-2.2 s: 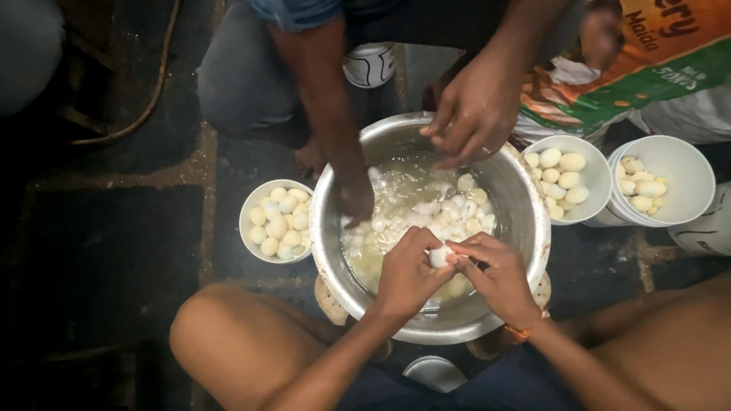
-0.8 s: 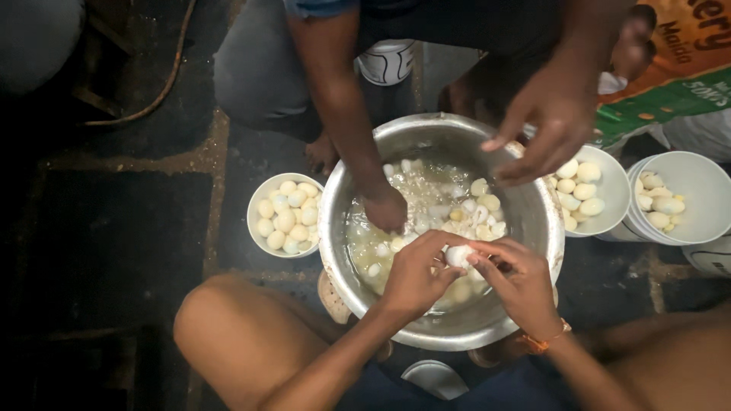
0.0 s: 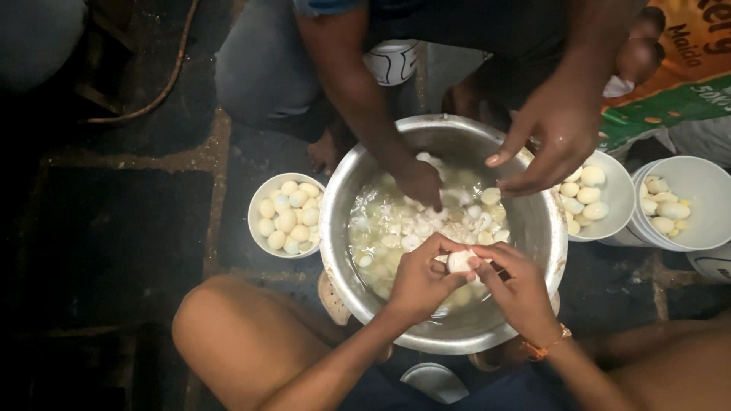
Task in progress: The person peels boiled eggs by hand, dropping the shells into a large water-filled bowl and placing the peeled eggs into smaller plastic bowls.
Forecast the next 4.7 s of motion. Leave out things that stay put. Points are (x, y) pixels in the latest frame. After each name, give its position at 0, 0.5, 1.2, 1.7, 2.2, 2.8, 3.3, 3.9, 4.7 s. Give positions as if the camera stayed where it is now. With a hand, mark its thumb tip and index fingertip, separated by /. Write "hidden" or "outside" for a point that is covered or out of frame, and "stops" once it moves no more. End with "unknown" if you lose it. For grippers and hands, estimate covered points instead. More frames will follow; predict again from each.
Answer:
boiled egg: (461, 263) (465, 261) (455, 248) (458, 251) (460, 256) (460, 255) (459, 246) (465, 258) (461, 255)
left hand: (471, 275)/(462, 253) (472, 274)/(464, 251) (463, 265)/(457, 232) (467, 273)/(462, 238) (468, 273)/(463, 238) (471, 271)/(456, 243) (464, 269)/(458, 230) (476, 275)/(467, 233) (475, 271)/(459, 240)
right hand: (475, 263)/(469, 248) (478, 258)/(474, 246) (481, 249)/(476, 238) (467, 260)/(467, 243) (470, 254)/(467, 242) (470, 260)/(469, 243) (513, 225)/(513, 229) (478, 250)/(480, 244) (474, 257)/(470, 245)

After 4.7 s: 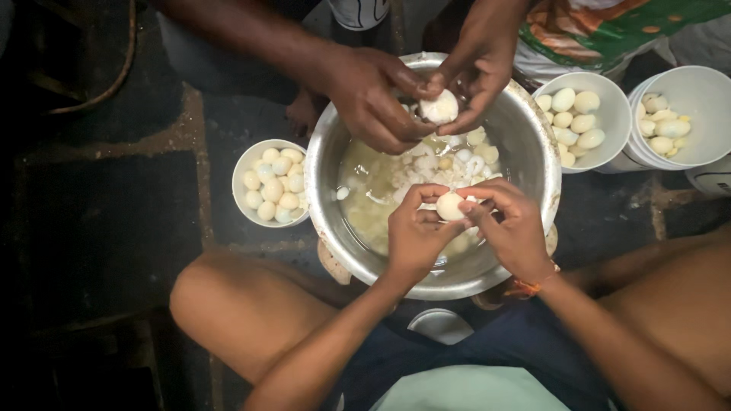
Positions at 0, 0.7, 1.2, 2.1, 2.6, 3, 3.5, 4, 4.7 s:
left hand: (467, 221)/(448, 191) (466, 226)/(451, 195) (460, 222)/(444, 189) (458, 220)/(448, 188) (460, 220)/(449, 185) (459, 218)/(443, 185) (458, 221)/(449, 184) (454, 221)/(448, 182) (452, 215)/(440, 180)

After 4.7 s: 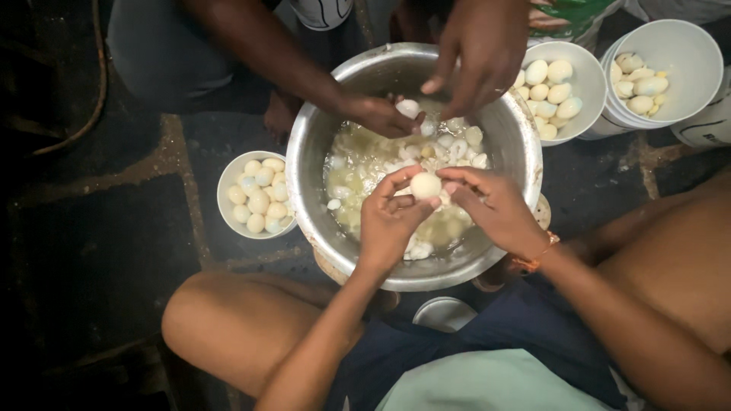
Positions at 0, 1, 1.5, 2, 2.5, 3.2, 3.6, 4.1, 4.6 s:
left hand: (435, 204)/(420, 170) (442, 211)/(428, 182) (433, 201)/(422, 172) (443, 206)/(424, 174) (445, 212)/(426, 184) (440, 210)/(423, 183) (440, 211)/(424, 188) (432, 203)/(416, 176) (437, 206)/(419, 178)
right hand: (453, 193)/(440, 176) (448, 193)/(447, 181) (457, 184)/(452, 181) (446, 195)/(443, 179) (452, 198)/(452, 186) (457, 178)/(451, 178) (444, 198)/(440, 181) (466, 174)/(456, 174) (452, 191)/(447, 181)

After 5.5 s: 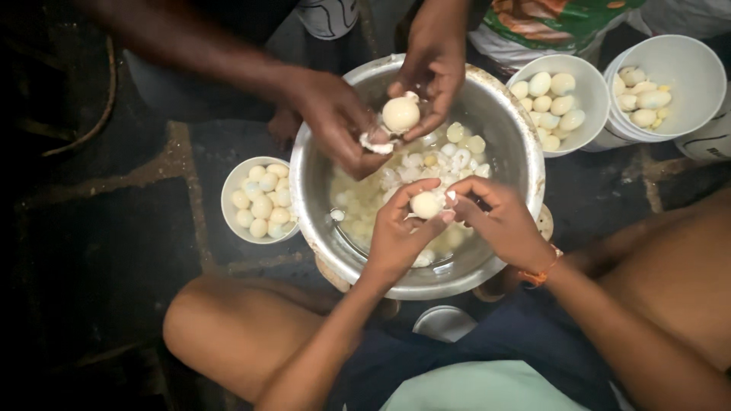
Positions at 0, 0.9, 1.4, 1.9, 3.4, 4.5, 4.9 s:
boiled egg: (426, 204) (415, 195) (430, 211) (434, 208) (435, 206) (450, 192) (462, 186)
left hand: (446, 217)/(438, 183) (421, 200)/(419, 174) (437, 209)/(442, 188) (423, 199)/(438, 191) (427, 198)/(424, 200) (445, 202)/(436, 185) (416, 184)/(403, 163)
right hand: (454, 203)/(448, 205) (454, 209)/(451, 192) (450, 224)/(440, 200) (448, 212)/(451, 201) (444, 214)/(447, 202) (447, 208)/(444, 214) (447, 248)/(444, 239)

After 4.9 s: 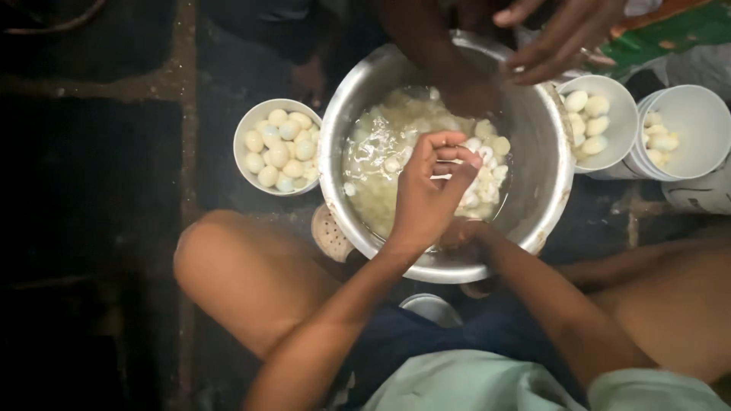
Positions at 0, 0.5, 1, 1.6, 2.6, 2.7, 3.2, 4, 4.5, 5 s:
boiled egg: (480, 185) (494, 180) (508, 175) hidden hidden hidden hidden hidden hidden hidden
left hand: (475, 165)/(462, 142) (475, 164)/(456, 136) (483, 172)/(466, 143) (480, 168)/(463, 140) (475, 209)/(482, 168) (467, 206)/(481, 163) (475, 219)/(484, 181) (485, 221)/(478, 176) (483, 222)/(479, 177) (481, 219)/(470, 180)
right hand: (440, 246)/(437, 236) (436, 240)/(435, 226) (514, 162)/(503, 166) (459, 200)/(456, 200) (450, 247)/(450, 232) (449, 257)/(450, 237) (492, 186)/(472, 200) (479, 195)/(469, 196) (489, 189)/(469, 187) (475, 209)/(466, 186)

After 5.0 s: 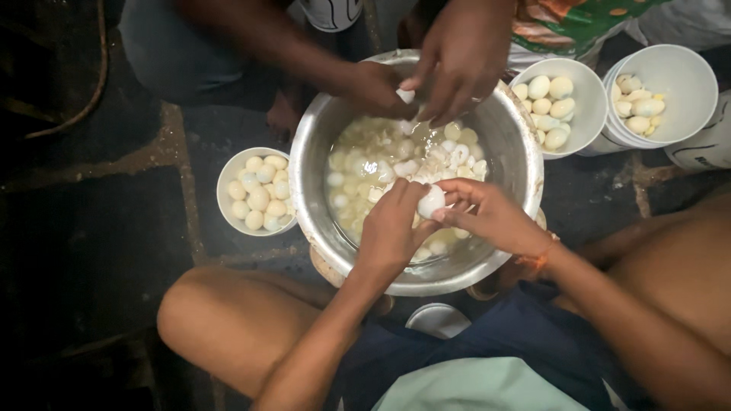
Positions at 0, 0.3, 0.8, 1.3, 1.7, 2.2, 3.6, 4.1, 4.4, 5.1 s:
left hand: (447, 225)/(430, 189) (447, 222)/(431, 184) (446, 214)/(423, 173) (442, 220)/(433, 179) (437, 215)/(430, 173) (432, 206)/(427, 176) (428, 185)/(416, 158) (474, 240)/(472, 208) (469, 241)/(470, 219) (461, 270)/(466, 244)
right hand: (441, 216)/(432, 193) (441, 211)/(439, 187) (447, 205)/(442, 183) (442, 209)/(432, 185) (451, 199)/(445, 174) (452, 207)/(447, 182) (436, 242)/(431, 228) (472, 208)/(464, 203) (548, 137)/(547, 121) (441, 243)/(458, 231)

